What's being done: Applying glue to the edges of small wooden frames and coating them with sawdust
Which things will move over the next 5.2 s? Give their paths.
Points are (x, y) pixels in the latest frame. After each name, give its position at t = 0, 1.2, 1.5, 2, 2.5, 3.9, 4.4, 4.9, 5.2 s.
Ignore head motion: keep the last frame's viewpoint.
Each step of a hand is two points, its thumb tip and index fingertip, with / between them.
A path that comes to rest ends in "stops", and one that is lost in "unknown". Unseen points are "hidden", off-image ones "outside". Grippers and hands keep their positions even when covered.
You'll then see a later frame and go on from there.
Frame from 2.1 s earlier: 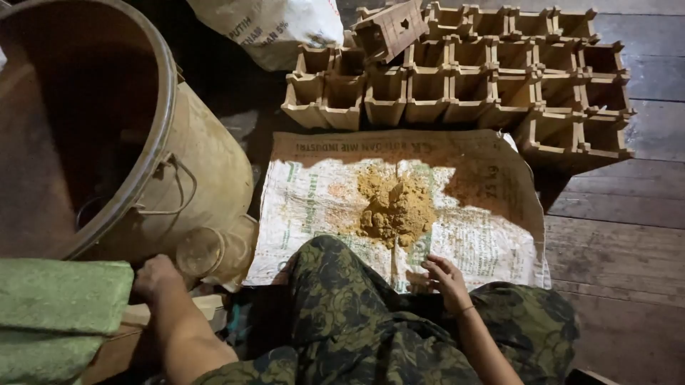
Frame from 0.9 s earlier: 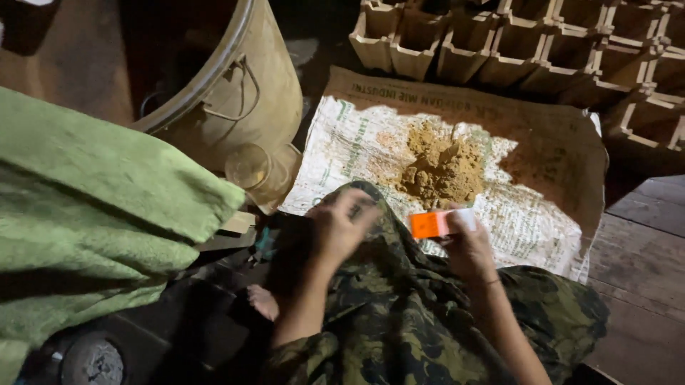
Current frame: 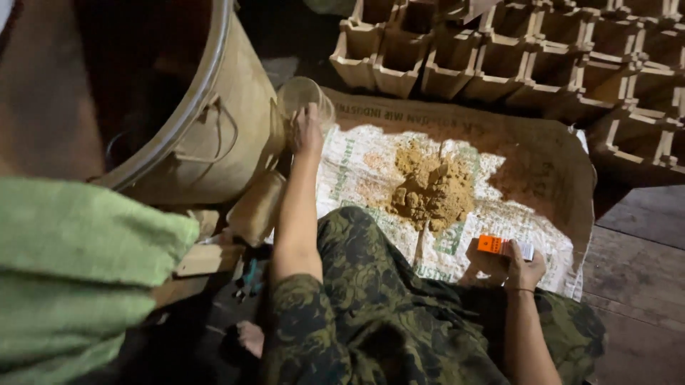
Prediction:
small white glue bottle: hidden hidden hidden hidden (364, 225) (519, 228) stops
small white glue bottle: hidden hidden hidden hidden hidden (241, 250) (241, 250) (242, 231) (242, 219)
left hand: (314, 121)/(309, 114) (232, 210)/(232, 213) (221, 211)/(223, 214) (219, 224)/(220, 228) (376, 230)/(371, 230) unknown
right hand: (519, 239)/(529, 247) (505, 239)/(516, 251) (507, 239)/(518, 249) (501, 240)/(516, 248) (400, 244)/(406, 217) (531, 245)/(549, 239) (526, 247)/(540, 242) (526, 246)/(537, 240) (516, 235)/(523, 226)

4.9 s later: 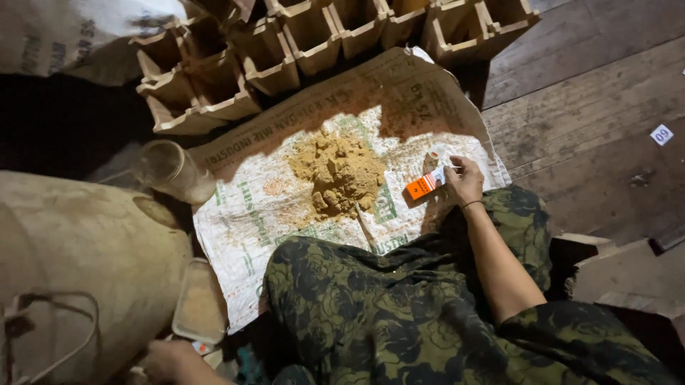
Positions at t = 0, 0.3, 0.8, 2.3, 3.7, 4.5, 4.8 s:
clear plastic jar: (174, 171) (174, 171) (174, 171) (174, 171) (174, 171) (149, 305) (150, 361)
small white glue bottle: (195, 350) (183, 343) (358, 224) (463, 161) (470, 160) (471, 162) (465, 162)
shallow rectangular plastic tray: (200, 302) (200, 302) (200, 302) (194, 306) (185, 333) (192, 324) (195, 321)
right hand: (446, 167)/(451, 157) (428, 172)/(427, 160) (358, 224)/(348, 204) (463, 153)/(467, 153) (460, 160)/(466, 148) (458, 164)/(470, 151) (464, 158)/(462, 150)

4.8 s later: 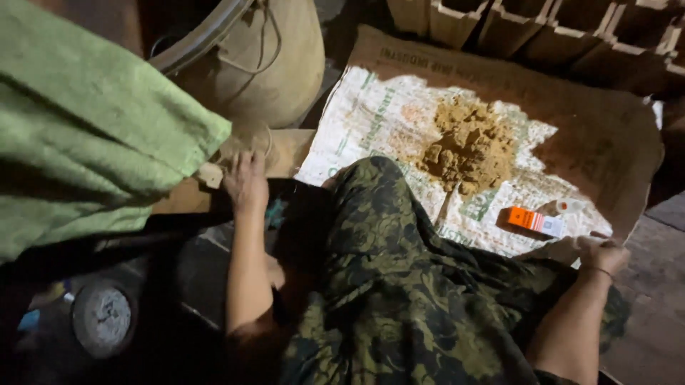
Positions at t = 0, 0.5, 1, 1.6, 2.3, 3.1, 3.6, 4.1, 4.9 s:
orange and white glue box: (535, 221) (535, 221) (535, 221) (535, 221) (530, 215) (367, 132) stops
small white glue bottle: (583, 243) (590, 246) (630, 252) (620, 256) (636, 266) stops
small wooden box frame: hidden hidden hidden hidden hidden outside outside (534, 36) (488, 223)
left hand: (257, 166)/(259, 156) (274, 190)/(275, 159) (287, 205)/(275, 170) (451, 286)/(473, 275) (458, 284)/(462, 271) (462, 244)/(464, 231) (462, 176)/(460, 177) (461, 171)/(464, 165) (460, 241)/(455, 229)
right hand: (582, 241)/(586, 234) (584, 232)/(591, 236) (622, 247)/(635, 239) (606, 251)/(634, 249) (554, 229)/(557, 215) (442, 155)/(454, 149) outside unknown

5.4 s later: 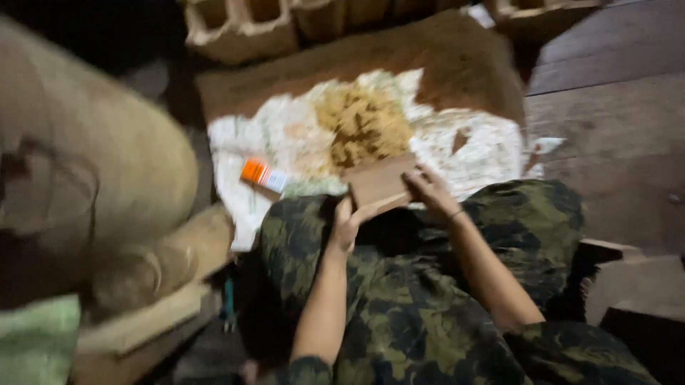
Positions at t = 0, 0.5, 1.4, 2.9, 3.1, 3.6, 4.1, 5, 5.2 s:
small wooden box frame: (382, 184) (362, 197) (370, 194) (368, 187) stops
left hand: (375, 206)/(366, 188) (368, 193)/(359, 211) (362, 193)/(361, 202) (367, 191)/(360, 200) (370, 192)/(364, 194) (359, 197)/(352, 201) stops
right hand: (407, 172)/(411, 166) (396, 185)/(408, 200) (391, 188)/(397, 190) (412, 152)/(415, 149) (411, 162)/(414, 158) (397, 171)/(402, 158) (401, 169)/(402, 158) (399, 171)/(399, 154) (391, 174)/(393, 159)

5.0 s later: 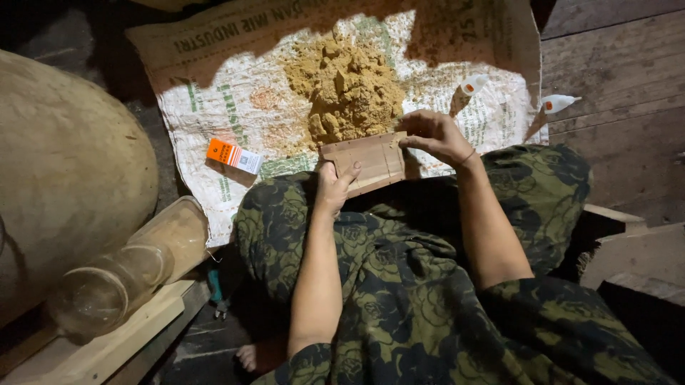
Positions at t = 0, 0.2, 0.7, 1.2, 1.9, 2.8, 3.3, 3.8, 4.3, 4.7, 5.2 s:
left hand: (346, 168)/(340, 168) (350, 169)/(343, 168) (352, 166)/(344, 170) (353, 165)/(345, 172) (353, 167)/(346, 170) (354, 165)/(345, 171) (354, 164)/(344, 172) (355, 164)/(345, 173) (354, 164)/(345, 172) (359, 161)/(344, 176) (359, 167)/(350, 172)
right hand: (395, 143)/(394, 122) (385, 146)/(387, 127) (392, 131)/(392, 122) (392, 132)/(390, 115) (385, 146)/(387, 116) (388, 150)/(391, 142) (388, 138)/(391, 126) (378, 144)/(381, 128) (392, 131)/(395, 121) (373, 133)/(375, 120) (393, 113)/(392, 109)

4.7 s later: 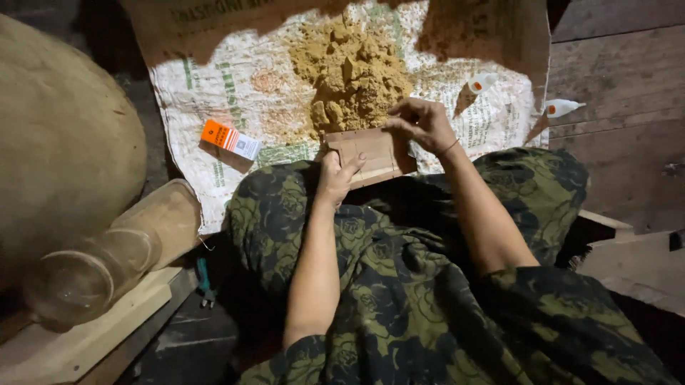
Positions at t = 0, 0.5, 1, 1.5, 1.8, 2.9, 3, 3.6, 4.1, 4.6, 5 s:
left hand: (363, 155)/(347, 168) (364, 161)/(353, 164) (369, 161)/(358, 159) (370, 160)/(360, 158) (368, 158)/(354, 159) (368, 159)/(357, 158) (369, 161)/(357, 161) (367, 164)/(354, 165) (365, 163)/(354, 164) (371, 162)/(361, 158) (371, 162)/(362, 159)
right hand: (381, 127)/(384, 113) (400, 107)/(400, 103) (382, 134)/(380, 114) (378, 131)/(377, 115) (387, 127)/(390, 112) (373, 117)/(375, 105) (383, 104)/(383, 98) (379, 140)/(381, 135) (375, 130)/(377, 122) (373, 142)/(375, 124) (377, 111)/(376, 102)

